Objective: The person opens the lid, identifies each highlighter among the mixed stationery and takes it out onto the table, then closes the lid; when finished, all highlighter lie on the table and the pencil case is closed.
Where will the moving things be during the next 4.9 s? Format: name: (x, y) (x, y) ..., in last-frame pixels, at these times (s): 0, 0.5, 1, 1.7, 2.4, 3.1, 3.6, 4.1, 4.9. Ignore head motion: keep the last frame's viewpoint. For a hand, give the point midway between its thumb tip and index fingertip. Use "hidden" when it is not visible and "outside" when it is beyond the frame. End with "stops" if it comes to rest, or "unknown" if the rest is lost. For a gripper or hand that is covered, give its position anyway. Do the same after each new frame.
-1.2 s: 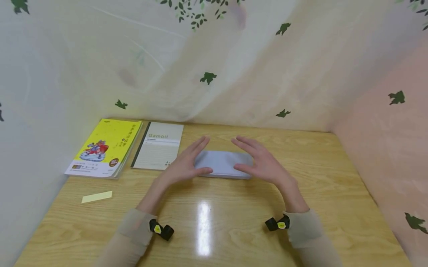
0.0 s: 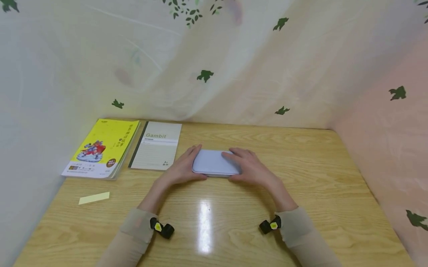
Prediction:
right hand: (226, 166) (224, 165) (224, 165) (225, 167) (225, 166) (225, 167) (225, 166) (226, 163) (236, 143)

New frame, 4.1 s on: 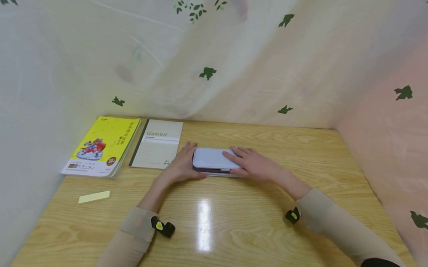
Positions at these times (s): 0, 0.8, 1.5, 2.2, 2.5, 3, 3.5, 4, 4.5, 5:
light blue pencil case: (220, 162) (223, 158) (223, 152) stops
right hand: (228, 162) (239, 142) (247, 129) (247, 129) (248, 130) (251, 129) (262, 127) (244, 146) (234, 158) (232, 162)

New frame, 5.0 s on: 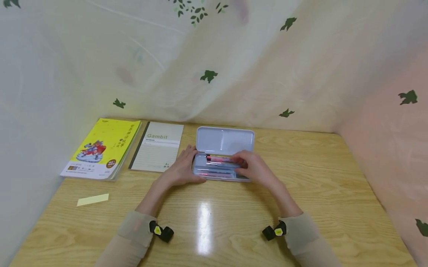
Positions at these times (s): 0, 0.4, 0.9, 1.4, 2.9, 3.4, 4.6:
blue highlighter: (225, 164) (225, 164) (225, 164) (226, 164) (268, 149) (281, 148) (277, 155)
right hand: (233, 165) (233, 165) (233, 167) (233, 165) (275, 151) (289, 150) (287, 156)

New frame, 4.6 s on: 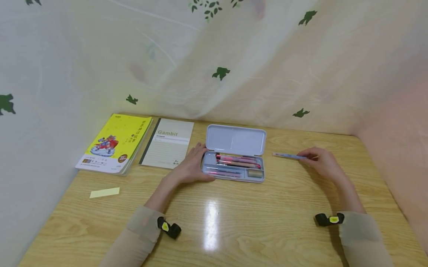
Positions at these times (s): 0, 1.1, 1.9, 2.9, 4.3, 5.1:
right hand: (300, 158) (299, 159) (303, 149) (277, 142) (245, 163) (244, 164)

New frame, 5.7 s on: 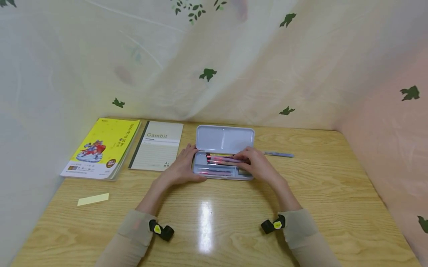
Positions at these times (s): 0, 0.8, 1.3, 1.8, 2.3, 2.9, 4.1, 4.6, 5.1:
pink highlighter: (228, 159) (228, 159) (239, 158) (261, 155) (277, 157) (278, 160) stops
right hand: (235, 162) (237, 160) (249, 159) (270, 157) (284, 158) (288, 161) stops

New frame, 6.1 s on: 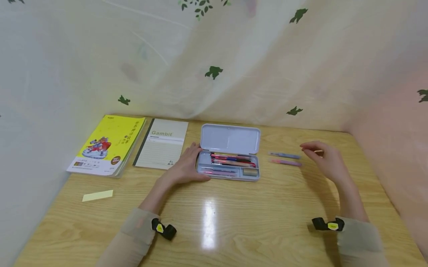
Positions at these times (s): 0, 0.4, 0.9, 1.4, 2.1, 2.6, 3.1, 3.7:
right hand: (303, 148) (292, 141) (269, 138) (254, 146) (240, 161) (239, 164) stops

